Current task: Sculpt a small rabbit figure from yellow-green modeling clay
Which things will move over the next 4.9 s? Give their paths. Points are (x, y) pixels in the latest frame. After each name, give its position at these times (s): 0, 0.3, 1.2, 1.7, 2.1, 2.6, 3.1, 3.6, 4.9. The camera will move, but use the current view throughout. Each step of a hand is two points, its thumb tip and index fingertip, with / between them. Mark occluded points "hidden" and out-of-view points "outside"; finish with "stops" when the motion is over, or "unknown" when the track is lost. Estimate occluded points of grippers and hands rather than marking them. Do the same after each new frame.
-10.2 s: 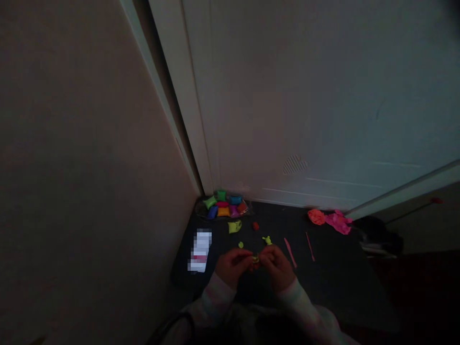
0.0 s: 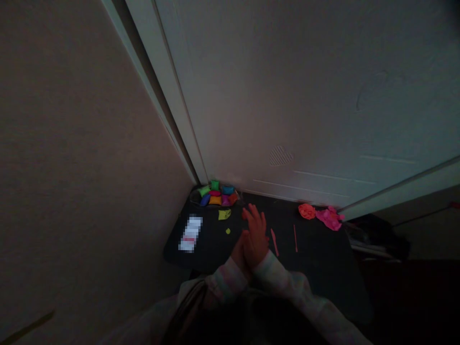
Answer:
small yellow-green clay piece: hidden (240, 244) (241, 233) (238, 230) (243, 232) (241, 236) hidden hidden (242, 234)
left hand: (249, 229)/(262, 226) (243, 225)/(254, 232) (242, 234)/(251, 231) (243, 233)/(242, 232) (248, 237)/(246, 234) (224, 206)/(245, 209) (222, 198)/(246, 193) (222, 198)/(244, 195) (226, 214)/(237, 213)
right hand: (243, 228)/(241, 210) (265, 221)/(261, 210) (243, 239)/(238, 229) (248, 244)/(243, 229) (249, 244)/(247, 225) (242, 239)/(235, 227) (229, 264)/(224, 232) (228, 271)/(225, 230) (242, 238)/(240, 232)

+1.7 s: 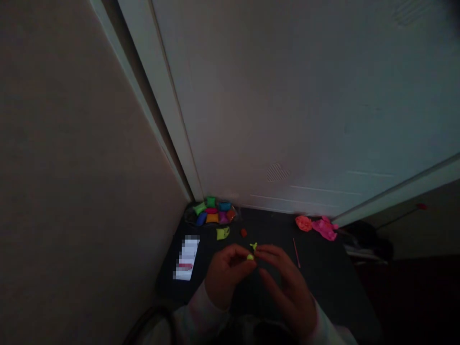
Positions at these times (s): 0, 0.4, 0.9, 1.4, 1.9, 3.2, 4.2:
small yellow-green clay piece: (250, 258) (256, 260) (254, 265) hidden hidden (249, 257) (252, 272)
left hand: (256, 261)/(254, 260) (262, 266)/(258, 262) (232, 232)/(254, 233) (227, 221)/(251, 214) (227, 221)/(249, 216) (230, 236)/(241, 234) (226, 267)/(226, 267)
right hand: (262, 273)/(256, 257) (263, 274)/(260, 252) (255, 269)/(247, 255) (244, 301)/(235, 261) (245, 310)/(235, 258) (250, 262)/(246, 255) (255, 289)/(252, 273)

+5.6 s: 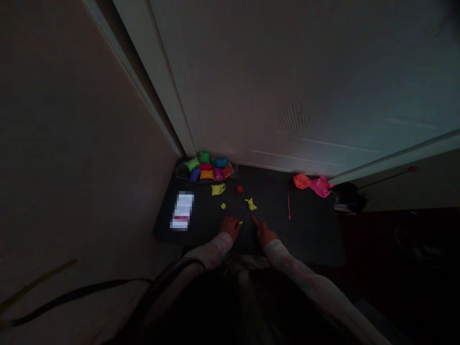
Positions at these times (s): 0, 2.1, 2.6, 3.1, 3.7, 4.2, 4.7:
small yellow-green clay piece: (241, 222) (239, 220) (238, 223) (230, 222) (245, 219) (273, 242) (248, 211)
pink plastic clay knife: (256, 222) hidden hidden (246, 227) (269, 212) (271, 209) (271, 209)
left hand: (241, 225)/(239, 221) (238, 224)/(236, 219) (239, 225)/(238, 221) (232, 221)/(231, 219) (249, 218)/(247, 216) (282, 253)/(280, 240) (251, 214)/(253, 210)

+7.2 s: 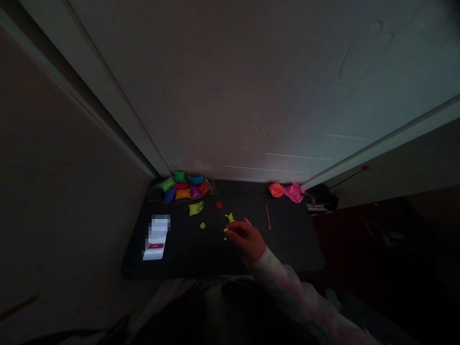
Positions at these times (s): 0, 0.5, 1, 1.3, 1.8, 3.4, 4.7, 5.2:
small yellow-green clay piece: (226, 230) (231, 226) (238, 210) (228, 216) (227, 274) (208, 240) (211, 225) (211, 225)
yellow-green clay rabbit figure: (230, 218) (230, 218) (230, 218) (230, 218) (230, 218) (230, 218) (217, 226) (216, 225)
right hand: (224, 234)/(224, 230) (230, 229)/(230, 227) (237, 213)/(238, 210) (230, 223)/(228, 217) (231, 283)/(222, 279) (236, 216)/(237, 214) (223, 231)/(226, 218) (221, 229)/(225, 216)

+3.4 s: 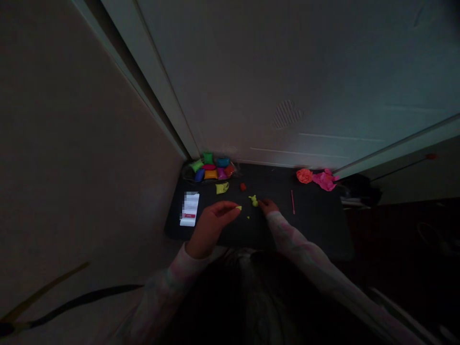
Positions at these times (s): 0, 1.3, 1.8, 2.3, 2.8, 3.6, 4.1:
small yellow-green clay piece: (239, 208) (244, 193) (243, 193) (243, 195) (243, 196) (243, 193) (243, 198)
yellow-green clay rabbit figure: (254, 200) (252, 188) (251, 188) (250, 192) stops
left hand: (241, 210)/(238, 208) (246, 197)/(244, 192) (244, 199)/(244, 187) (244, 201)/(244, 191) (246, 202)/(244, 193) (240, 199)/(240, 190) (243, 204)/(243, 193)
right hand: (260, 197)/(260, 196) (256, 196)/(258, 187) (254, 195)/(256, 187) (253, 198)/(253, 190) stops

